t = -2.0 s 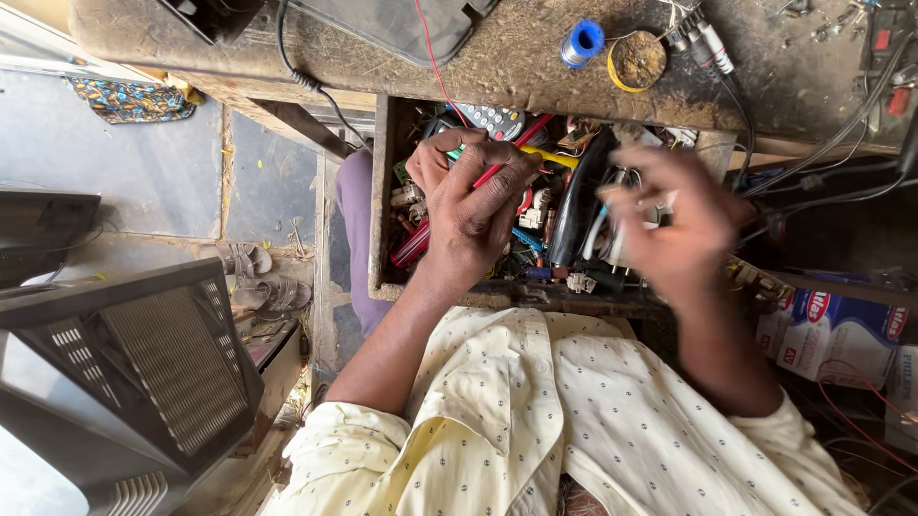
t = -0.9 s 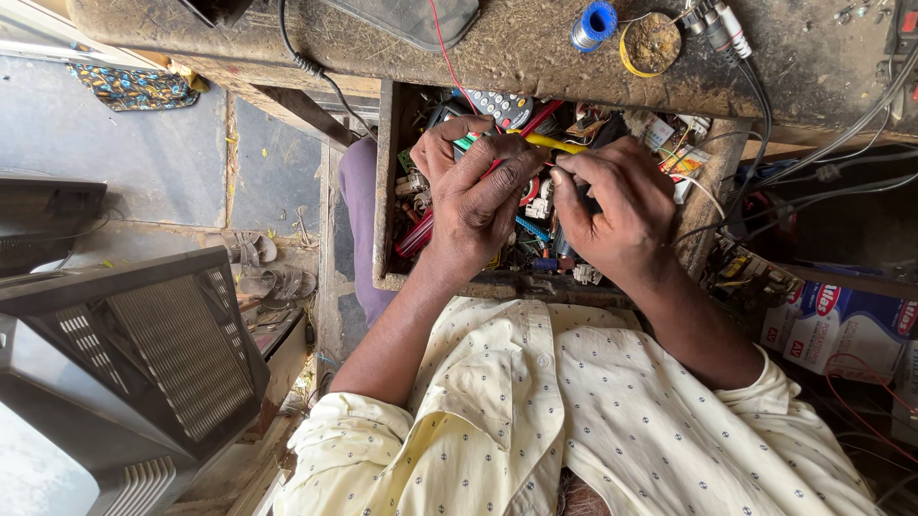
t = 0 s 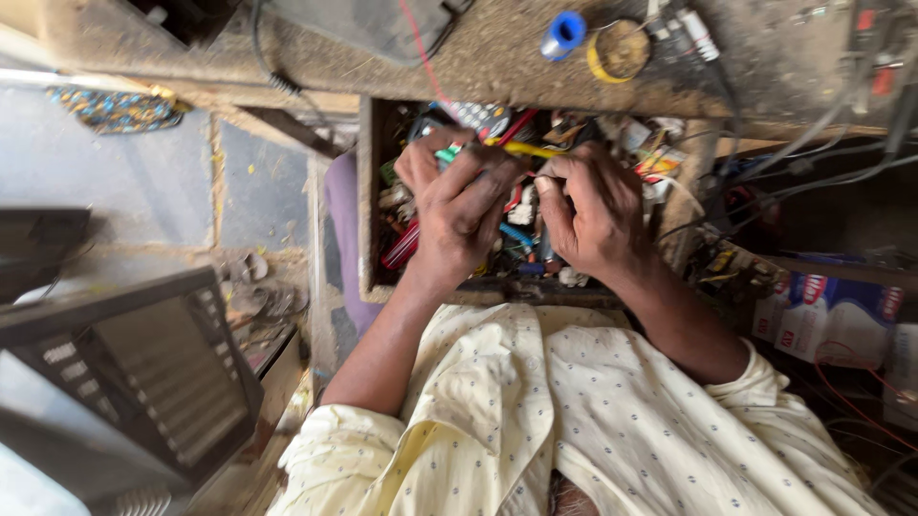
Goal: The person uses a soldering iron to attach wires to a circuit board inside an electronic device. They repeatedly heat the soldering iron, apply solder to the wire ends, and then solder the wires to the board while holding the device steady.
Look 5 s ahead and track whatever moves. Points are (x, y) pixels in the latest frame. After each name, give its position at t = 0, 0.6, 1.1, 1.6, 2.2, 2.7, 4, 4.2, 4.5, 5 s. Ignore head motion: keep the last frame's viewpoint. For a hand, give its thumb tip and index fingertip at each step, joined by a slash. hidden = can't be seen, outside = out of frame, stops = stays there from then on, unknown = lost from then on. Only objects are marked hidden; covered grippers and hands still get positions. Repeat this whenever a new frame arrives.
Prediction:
round yellow flux tin: (618, 52) (621, 75) (553, 132) (543, 141) (543, 140) (588, 106) (770, 21) stops
black-handled soldering iron: (902, 115) (902, 115) (902, 115) (902, 115) (902, 115) (902, 115) outside outside (820, 110) (764, 84)
thin red wire: (426, 60) (399, 28) (421, 46) (413, 47) (414, 38) (401, 6) (324, 27) stops
left hand: (509, 189)/(520, 162) (518, 157)/(513, 143) (542, 156)/(537, 126) (535, 157)/(528, 124) (533, 156)/(525, 126) (519, 149)/(514, 134) (414, 133)/(406, 128) (425, 128)/(415, 126) (426, 135)/(417, 135) (424, 139)/(414, 139)
right hand: (545, 170)/(554, 161) (597, 101)/(652, 69) (549, 169)/(587, 109) (548, 177)/(576, 117) (545, 174)/(565, 118) (574, 140)/(618, 89) outside outside (859, 136)/(870, 129) (804, 108)/(819, 92)

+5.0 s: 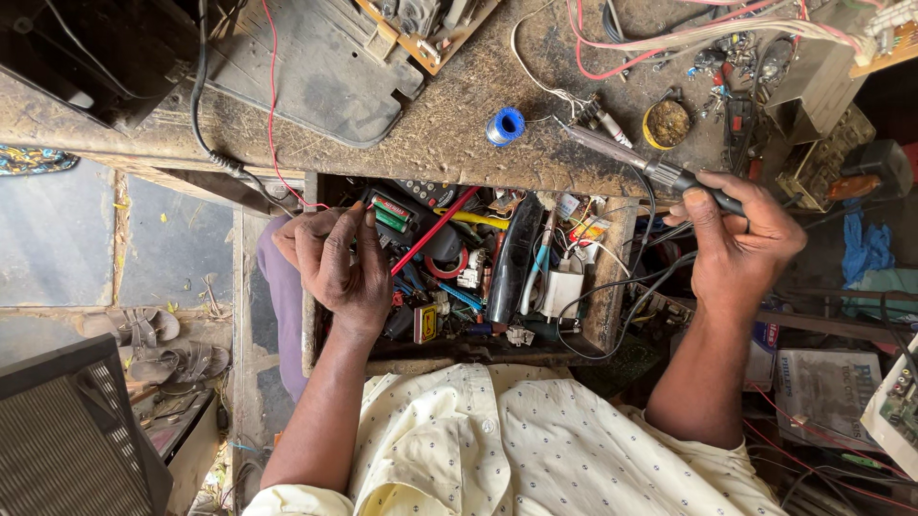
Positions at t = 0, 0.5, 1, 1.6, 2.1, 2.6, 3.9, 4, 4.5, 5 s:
black-handled soldering iron: (666, 173) (664, 173) (664, 172) (655, 175) (659, 172) (666, 177) (526, 118) (490, 113) (270, 99) (191, 84)
left hand: (371, 210)/(362, 212) (368, 209)/(361, 213) (370, 209)/(361, 209) (368, 209)/(362, 209) (368, 206)/(360, 206) (370, 205)/(361, 203) outside outside outside outside
right hand: (695, 190)/(704, 177) (693, 187)/(703, 175) (692, 188)/(702, 175) (687, 189)/(696, 175) (692, 184)/(697, 170) (703, 187)/(706, 179) (622, 107)/(633, 86) (595, 100)/(605, 77) (457, 87)/(471, 57) (408, 75)/(414, 42)

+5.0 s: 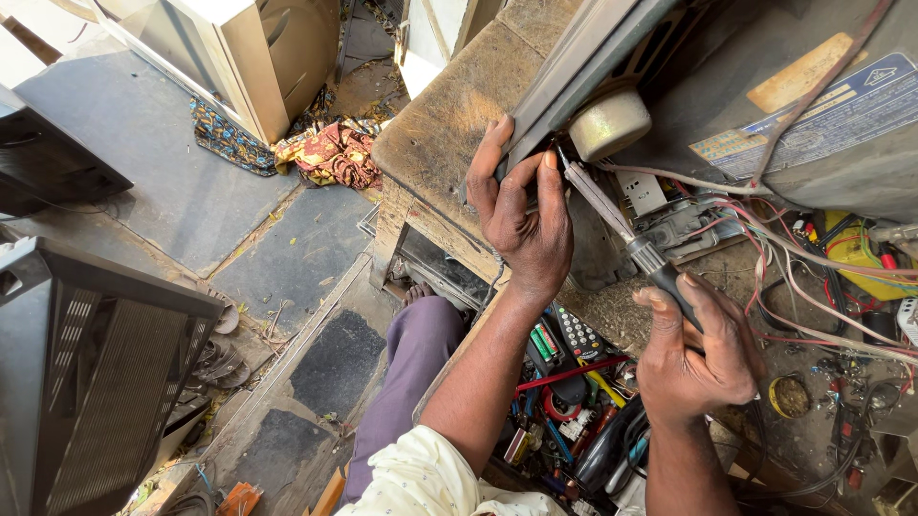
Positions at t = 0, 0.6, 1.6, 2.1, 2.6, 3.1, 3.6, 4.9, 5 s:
black-handled soldering iron: (647, 257) (645, 253) (624, 259) (619, 258) (614, 258) (608, 258) (605, 259) (609, 262) (614, 262)
right hand: (665, 285)/(688, 273) (659, 284)/(684, 271) (619, 294)/(641, 290) (615, 292)/(629, 289) (620, 288)/(617, 288) (608, 290)/(611, 289) stops

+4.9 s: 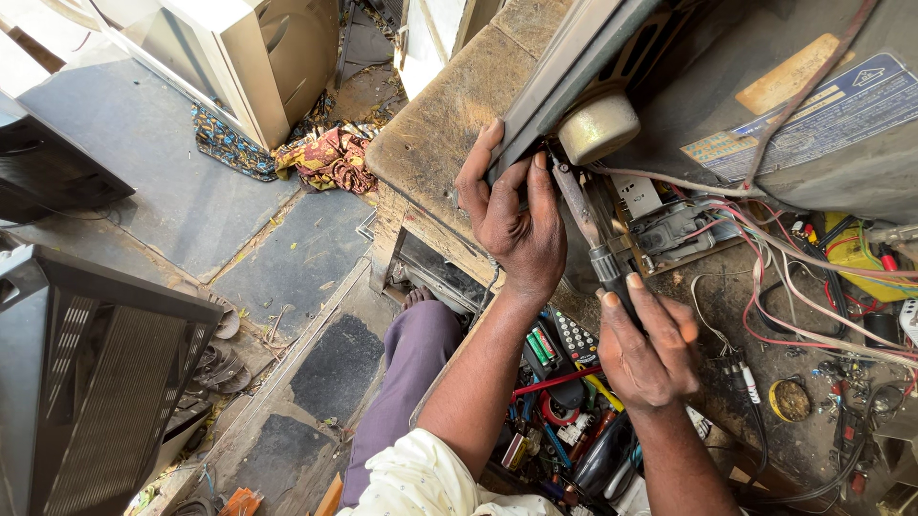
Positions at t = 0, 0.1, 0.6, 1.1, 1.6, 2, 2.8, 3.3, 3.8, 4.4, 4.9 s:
black-handled soldering iron: (604, 264) (608, 264) (614, 261) (649, 298) (691, 340) (687, 336) (856, 481) (740, 438) (765, 448) (726, 436) (769, 452)
thin red wire: hidden hidden hidden hidden hidden hidden (582, 256) (599, 311) (592, 310) (591, 308) (579, 301)
left hand: (539, 160)/(537, 159) (540, 160)/(536, 158) (537, 160)/(534, 157) (536, 162)/(533, 158) (536, 162)/(534, 156) (536, 166)/(532, 164) (620, 372)/(628, 361) (623, 439)/(638, 425) (627, 431)/(635, 410) (625, 434)/(635, 408) (624, 411)/(633, 397)
right hand: (601, 295)/(602, 296) (606, 294)/(607, 295) (612, 293)/(620, 294) (652, 325)/(674, 328) (692, 366)/(725, 371) (694, 361)/(722, 366) (802, 510)/(789, 503) (641, 437)/(696, 445) (662, 440)/(725, 446) (643, 426)/(693, 428) (711, 457)/(733, 454)

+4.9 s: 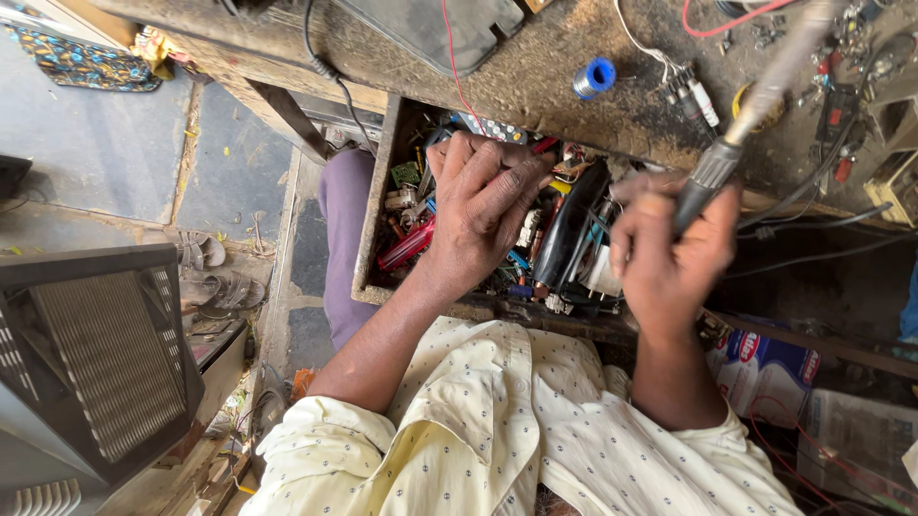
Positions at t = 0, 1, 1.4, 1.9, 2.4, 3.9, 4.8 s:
black-handled soldering iron: (716, 163) (685, 239) (681, 237) (678, 238) (676, 239) (805, 234) (658, 177)
thin red wire: (453, 69) (448, 59) (446, 59) (441, 62) (437, 65) (458, 57) (475, 70)
right hand: (653, 193)/(678, 181) (703, 259)/(715, 246) (697, 257)/(708, 249) (690, 259)/(707, 254) (689, 259)/(706, 255) (826, 271)/(774, 247) (574, 191)/(624, 170)

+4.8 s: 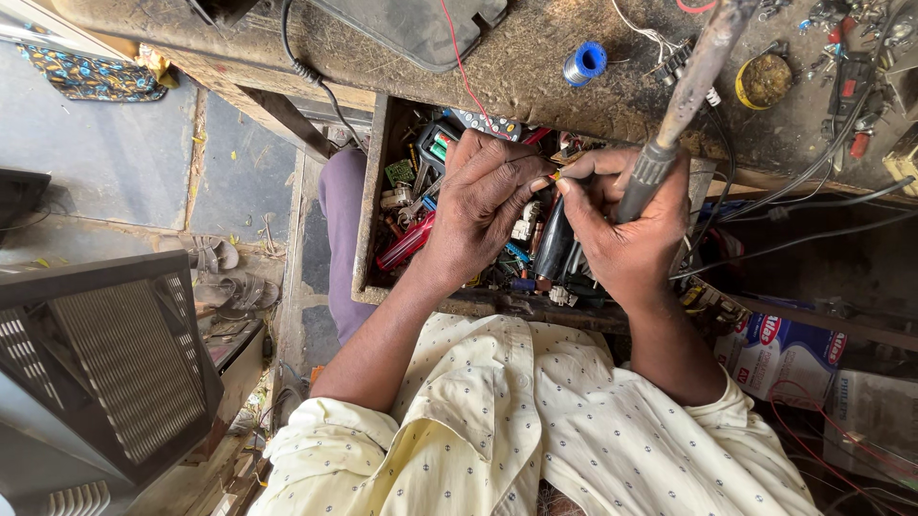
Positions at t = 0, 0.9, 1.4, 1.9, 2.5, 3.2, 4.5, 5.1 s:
black-handled soldering iron: (654, 163) (667, 108) (624, 58) outside outside outside outside outside
left hand: (544, 187)/(548, 168) outside outside outside outside outside outside outside
right hand: (568, 182)/(618, 158) (667, 143)/(660, 153) (647, 92)/(657, 65) (570, 16)/outside outside outside (463, 13)/outside (477, 8)/outside

